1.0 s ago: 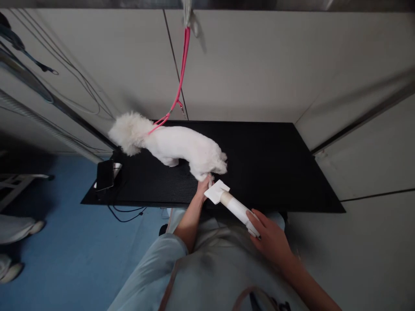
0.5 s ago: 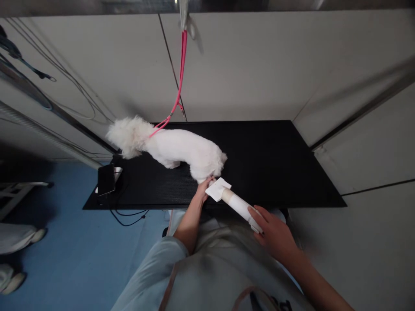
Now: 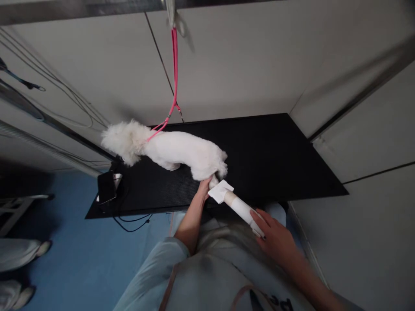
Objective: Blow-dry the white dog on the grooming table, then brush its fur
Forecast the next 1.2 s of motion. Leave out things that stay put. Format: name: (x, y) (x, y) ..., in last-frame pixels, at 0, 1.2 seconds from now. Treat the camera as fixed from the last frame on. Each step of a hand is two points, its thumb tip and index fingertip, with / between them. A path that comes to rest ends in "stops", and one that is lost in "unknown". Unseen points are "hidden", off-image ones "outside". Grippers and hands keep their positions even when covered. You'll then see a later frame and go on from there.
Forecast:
right hand: (261, 232)/(249, 213) (265, 242)/(253, 220)

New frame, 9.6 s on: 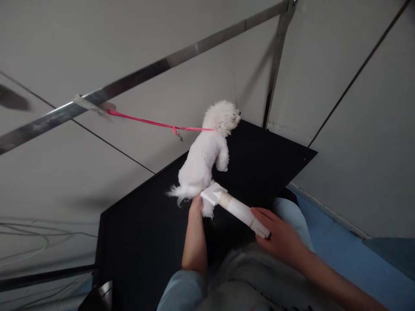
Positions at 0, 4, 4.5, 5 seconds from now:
white blow-dryer nozzle with hose: (236, 209) (293, 202) (300, 199) (283, 189)
small white dog: (204, 157) (256, 147) (255, 139) (255, 138)
left hand: (205, 187)/(209, 189) (227, 180)/(226, 185) (274, 143)/(275, 148) (264, 151)/(262, 159)
right hand: (262, 233)/(248, 210) (311, 225)/(301, 206) (317, 218)/(305, 204) (298, 207)/(290, 194)

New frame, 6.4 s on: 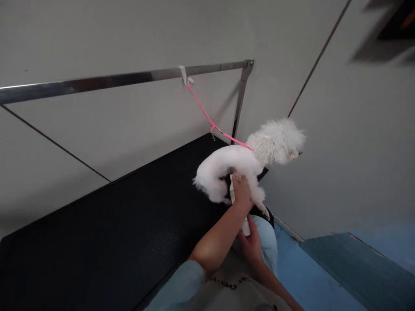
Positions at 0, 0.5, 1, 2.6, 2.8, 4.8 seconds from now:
white blow-dryer nozzle with hose: (245, 225) (242, 216) (229, 216) (231, 239) (230, 242) (236, 222)
small white dog: (239, 162) (231, 162) (214, 165) (206, 180) hidden (196, 188)
left hand: (245, 173)/(239, 170) (221, 173)/(222, 172) (206, 187)/(204, 177) (213, 196)/(210, 202) unknown
right hand: (239, 227)/(246, 214) (242, 234)/(249, 219) (242, 240)/(240, 218) (251, 267)/(240, 240) (252, 270)/(241, 242) (256, 249)/(245, 225)

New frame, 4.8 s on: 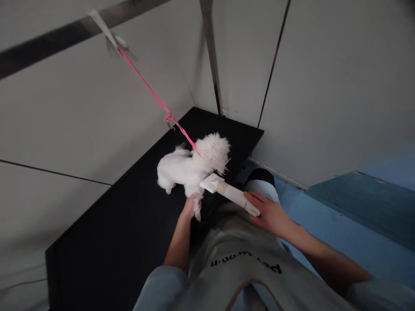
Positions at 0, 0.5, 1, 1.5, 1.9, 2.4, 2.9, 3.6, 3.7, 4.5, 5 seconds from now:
white blow-dryer nozzle with hose: (232, 194) (249, 179) (248, 164) (234, 148) (233, 140) (218, 140) (190, 144) (221, 152) (226, 158) (239, 159) (241, 167)
small white dog: (189, 170) (189, 161) (191, 150) (189, 155) (193, 157) (187, 164) (185, 173) (182, 176) (182, 176) (182, 173) (181, 178)
left hand: (200, 190)/(200, 196) (223, 135)/(217, 134) (202, 134)/(201, 132) (202, 143)/(200, 137) (206, 141)/(207, 137) (196, 148)/(199, 148) (193, 154)/(197, 155) (204, 160)/(204, 157) (204, 163)/(206, 163) (217, 156)/(213, 158) (212, 149)/(210, 150)
right hand: (255, 214)/(242, 195) (269, 201)/(259, 181) (268, 181)/(258, 163) (252, 162)/(244, 147) (254, 158)/(244, 143) (241, 152)/(228, 139) (206, 148)/(202, 142) (250, 159)/(234, 153) (255, 161)/(237, 155) (267, 166)/(249, 159) (267, 169)/(249, 162)

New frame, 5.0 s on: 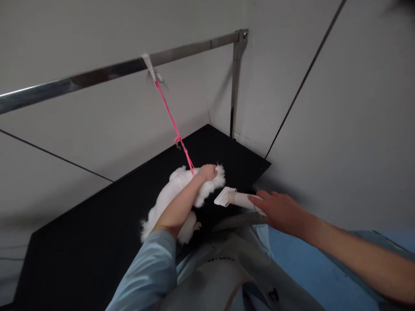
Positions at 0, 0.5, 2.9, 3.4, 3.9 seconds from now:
white blow-dryer nozzle with hose: (241, 200) (242, 195) (181, 180) (160, 178) (149, 177)
small white dog: (180, 193) (180, 200) hidden (178, 202) (177, 201)
left hand: (216, 171)/(215, 171) (223, 180)/(221, 184) unknown
right hand: (267, 210)/(250, 198) (273, 211)/(253, 195) (195, 188)/(192, 182) (166, 184)/(171, 182) (155, 189)/(162, 186)

